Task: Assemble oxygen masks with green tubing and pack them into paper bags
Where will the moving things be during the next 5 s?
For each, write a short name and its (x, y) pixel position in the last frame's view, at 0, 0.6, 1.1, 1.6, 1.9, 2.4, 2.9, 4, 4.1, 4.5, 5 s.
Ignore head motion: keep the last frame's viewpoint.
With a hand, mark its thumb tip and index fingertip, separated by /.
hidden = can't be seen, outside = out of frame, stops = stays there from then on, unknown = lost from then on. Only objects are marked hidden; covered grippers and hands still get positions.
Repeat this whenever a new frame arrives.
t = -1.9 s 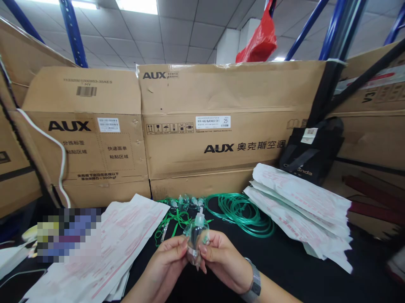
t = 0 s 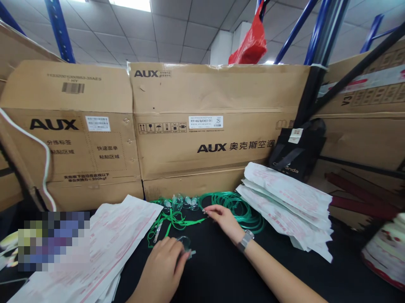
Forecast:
clear green oxygen mask: (185, 248) (181, 249) (180, 249) (188, 253) (185, 252) (185, 255) (186, 261) (197, 270) stops
green elastic strap: (185, 222) (190, 212) (221, 234) (245, 241) (238, 239) (237, 239) (238, 242) (239, 237) stops
left hand: (186, 250)/(184, 259) (178, 239)/(177, 232) (173, 238)/(175, 237) (181, 247)/(178, 257) (177, 246)/(179, 238) (184, 247)/(191, 240) (180, 254)/(193, 242) (192, 265)/(204, 250) (193, 261)/(205, 249) (194, 265)/(204, 247) (194, 268)/(206, 251)
right hand: (205, 211)/(203, 211) (213, 200)/(214, 203) (257, 185)/(251, 180) (271, 167)/(265, 168) (194, 220)/(192, 222) (192, 232)/(195, 238) (186, 255)/(192, 260) (201, 263)/(203, 264) (203, 262)/(203, 264) (206, 257)/(201, 264) (205, 259)/(202, 266)

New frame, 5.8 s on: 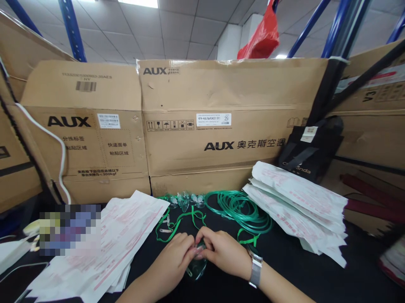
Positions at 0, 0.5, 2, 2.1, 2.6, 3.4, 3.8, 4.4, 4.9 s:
clear green oxygen mask: (197, 264) (193, 264) (182, 230) (167, 220) (140, 216) (177, 217) (196, 227) (193, 246) (191, 248)
green elastic strap: (246, 239) (237, 242) (210, 240) (216, 246) (197, 197) (198, 240) (203, 235) (190, 256) (190, 243)
left hand: (196, 246)/(195, 257) (193, 241)/(188, 256) (178, 225)/(180, 223) (166, 218)/(168, 216) (141, 214)/(142, 211) (179, 222)/(177, 213) (182, 231)/(183, 209) (183, 242)/(193, 228) (177, 238)/(188, 236)
right hand: (198, 254)/(197, 244) (201, 246)/(197, 240) (199, 230)/(192, 218) (204, 229)/(193, 219) (248, 187)/(245, 184) (206, 231)/(204, 233) (205, 232)/(197, 237) (205, 250)/(202, 260) (202, 231)/(201, 239)

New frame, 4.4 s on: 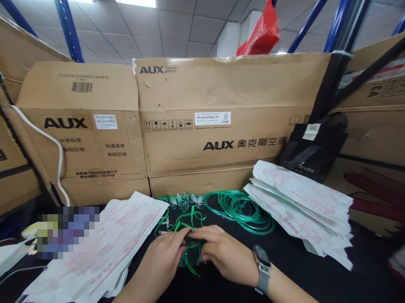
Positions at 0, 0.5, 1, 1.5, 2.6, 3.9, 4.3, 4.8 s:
clear green oxygen mask: (192, 249) (190, 250) (193, 244) (192, 250) (193, 252) (194, 259) (193, 258) (195, 265)
green elastic strap: (189, 259) (189, 246) (199, 248) (198, 253) (202, 261) (196, 269) (201, 265) (202, 276)
left hand: (182, 245)/(192, 230) (176, 241)/(187, 238) (181, 241)/(191, 231) (185, 246)/(194, 234) (184, 249)/(196, 238) (187, 246)/(189, 222) (189, 249)/(188, 224) (193, 258)/(195, 236)
right hand: (205, 253)/(202, 263) (201, 233)/(200, 241) (198, 233)/(202, 243) (194, 241)/(203, 250) (198, 244)/(202, 255) (194, 243)/(202, 256) (194, 245)/(199, 241) (201, 264)/(200, 250)

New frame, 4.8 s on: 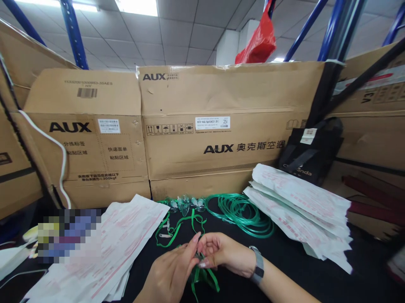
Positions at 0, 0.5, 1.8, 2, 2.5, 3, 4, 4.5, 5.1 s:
clear green oxygen mask: (197, 268) (196, 271) (193, 244) (188, 247) stops
green elastic strap: (204, 279) (204, 285) (213, 261) (217, 257) stops
coil of green tubing: (237, 213) (237, 213) (237, 213) (237, 213) (234, 209) (233, 210) (204, 220) (185, 234) (190, 248)
left hand: (194, 261)/(197, 238) (194, 255)/(200, 249) (191, 252)/(192, 234) (192, 247)/(190, 217) (187, 244)/(185, 217) (195, 271)/(194, 230) (202, 267)/(223, 249) (176, 219)/(180, 221) (172, 219)/(179, 236)
right hand: (203, 267)/(201, 253) (200, 263)/(211, 267) (224, 204)/(232, 214) (233, 200)/(240, 207) (232, 213)/(232, 209) (235, 217)/(235, 214) (238, 225)/(237, 244) (211, 228)/(210, 235) (203, 236)/(196, 239)

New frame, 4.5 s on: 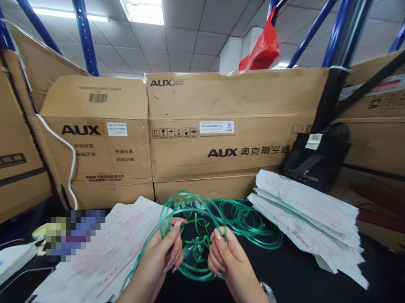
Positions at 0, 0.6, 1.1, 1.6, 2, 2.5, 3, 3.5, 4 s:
clear green oxygen mask: (193, 252) (193, 252) (193, 252) (193, 252) (193, 252) (193, 252) (193, 252) (176, 229) (179, 225)
green elastic strap: (206, 248) (206, 248) (206, 248) (206, 248) (206, 248) (206, 248) (206, 248) (194, 224) (174, 211)
coil of green tubing: (193, 236) (196, 251) (201, 247) (221, 253) (217, 257) (185, 233) (200, 253) (213, 231) (212, 235)
left hand: (180, 222)/(184, 225) (176, 222)/(183, 239) (181, 224)/(191, 262) (207, 267)/(201, 269) (211, 255)/(210, 275) (196, 268)/(192, 266) (227, 290)/(215, 287) (183, 232)/(174, 231) (180, 227)/(178, 228)
right hand: (215, 232)/(214, 239) (207, 240)/(200, 243) (220, 245)/(204, 235) (241, 202)/(240, 218) (223, 227)/(223, 246) (228, 223)/(212, 213) (218, 220)/(209, 224) (222, 215)/(214, 220) (196, 251)/(195, 262)

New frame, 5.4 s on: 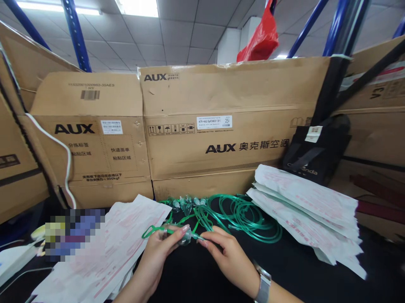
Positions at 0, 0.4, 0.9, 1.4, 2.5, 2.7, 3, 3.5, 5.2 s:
clear green oxygen mask: (181, 235) (181, 239) (183, 243) (184, 246) (192, 234) (204, 204) (216, 191) (228, 189) (213, 201)
green elastic strap: (154, 231) (150, 236) (150, 239) (152, 241) (155, 235) (188, 216) (189, 213) (212, 204) (207, 237)
coil of green tubing: (212, 221) (210, 222) (211, 222) (211, 221) (215, 221) (230, 219) (218, 227) (220, 222) (208, 244)
white paper bag with red print: (109, 249) (109, 249) (109, 249) (109, 249) (109, 249) (109, 249) (109, 249) (113, 244) (137, 236)
left hand: (187, 227)/(186, 230) (188, 228)/(188, 234) (191, 237)/(193, 241) (193, 239)/(194, 244) (181, 222)/(184, 228) (173, 217)/(178, 220) (171, 222)/(164, 212) (152, 229)/(161, 214) (182, 246)/(181, 257)
right hand: (204, 239)/(197, 242) (202, 243)/(198, 244) (206, 240)/(203, 251) (207, 243)/(203, 256) (209, 232)/(207, 214) (225, 209)/(223, 210) (232, 200)/(232, 211) (236, 198)/(234, 207) (222, 212)/(226, 222)

